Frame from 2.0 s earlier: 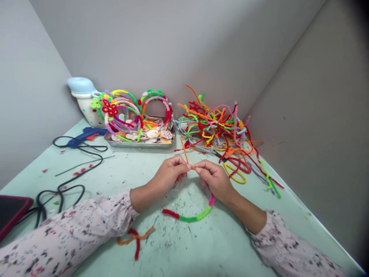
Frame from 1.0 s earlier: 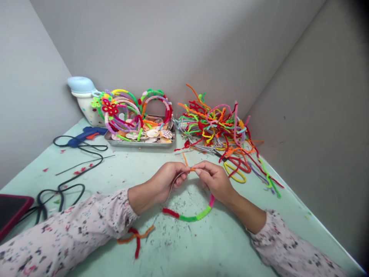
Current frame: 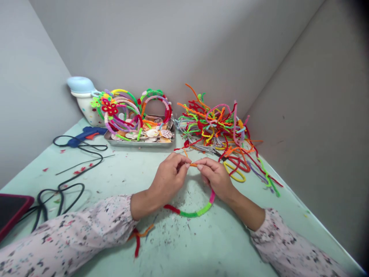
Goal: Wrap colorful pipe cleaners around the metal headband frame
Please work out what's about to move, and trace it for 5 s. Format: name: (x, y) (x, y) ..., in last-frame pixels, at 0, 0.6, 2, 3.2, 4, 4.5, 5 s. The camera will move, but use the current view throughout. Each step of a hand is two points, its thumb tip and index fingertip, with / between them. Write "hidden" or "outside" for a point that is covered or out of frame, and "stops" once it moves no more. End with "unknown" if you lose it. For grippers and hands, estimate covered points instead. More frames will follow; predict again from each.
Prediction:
orange pipe cleaner: (189, 162) (192, 165) (194, 164) (190, 173) (190, 175) (190, 176) (188, 173)
left hand: (187, 164)/(192, 164) (187, 165)/(191, 167) (190, 163)/(191, 169) (190, 164)/(187, 170) (188, 167)/(183, 174) stops

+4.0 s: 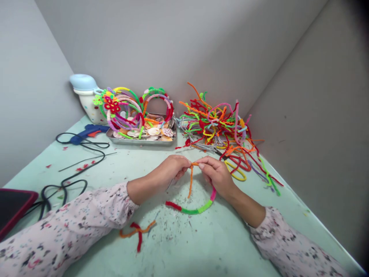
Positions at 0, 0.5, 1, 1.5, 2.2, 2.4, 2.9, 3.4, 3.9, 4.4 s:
orange pipe cleaner: (192, 173) (191, 173) (189, 171) (190, 169) (190, 168) (190, 167) (188, 163) (188, 160) (187, 159) (185, 158)
left hand: (189, 165)/(185, 171) (189, 165)/(187, 170) (190, 167)/(187, 170) (191, 162)/(188, 168) (189, 164)/(190, 162) (190, 164)/(189, 163) (193, 164)/(189, 166) (193, 164)/(189, 166) (195, 162)/(190, 167) (193, 160)/(186, 168)

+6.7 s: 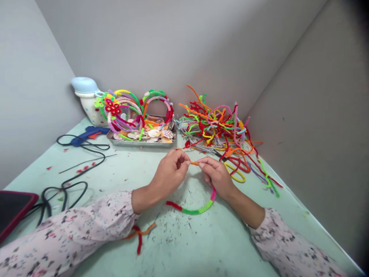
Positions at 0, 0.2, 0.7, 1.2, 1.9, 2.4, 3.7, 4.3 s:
orange pipe cleaner: (191, 162) (192, 162) (195, 163) (196, 162) (195, 163) (191, 170) (190, 168) (191, 164)

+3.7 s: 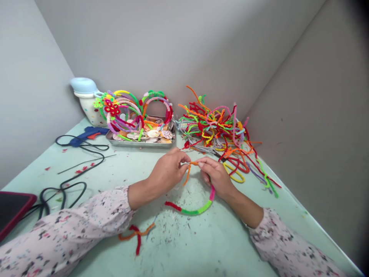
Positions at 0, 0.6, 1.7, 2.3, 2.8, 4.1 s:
orange pipe cleaner: (189, 168) (190, 164) (188, 160) (186, 160) (186, 161) (189, 160)

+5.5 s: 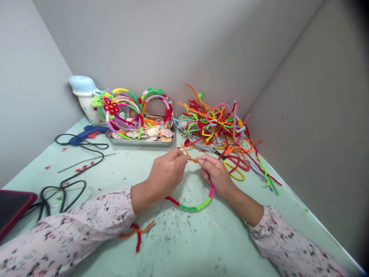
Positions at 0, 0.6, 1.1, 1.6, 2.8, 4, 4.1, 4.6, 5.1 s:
orange pipe cleaner: (190, 158) (192, 160) (193, 161) (193, 160) (190, 166) stops
left hand: (185, 162)/(190, 159) (185, 162)/(191, 160) (185, 161)/(190, 160) (186, 161)/(190, 161) (188, 162)/(189, 166) (188, 164)/(186, 168) stops

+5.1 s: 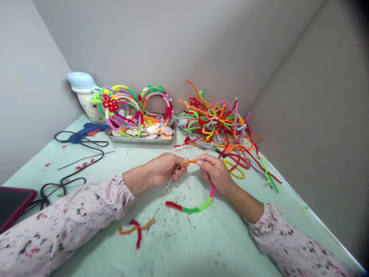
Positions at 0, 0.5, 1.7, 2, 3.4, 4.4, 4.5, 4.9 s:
left hand: (190, 161)/(187, 167) (189, 159)/(187, 166) (190, 160)/(187, 160) (192, 159)/(186, 162) (187, 160)/(182, 156) (187, 159)/(190, 158) stops

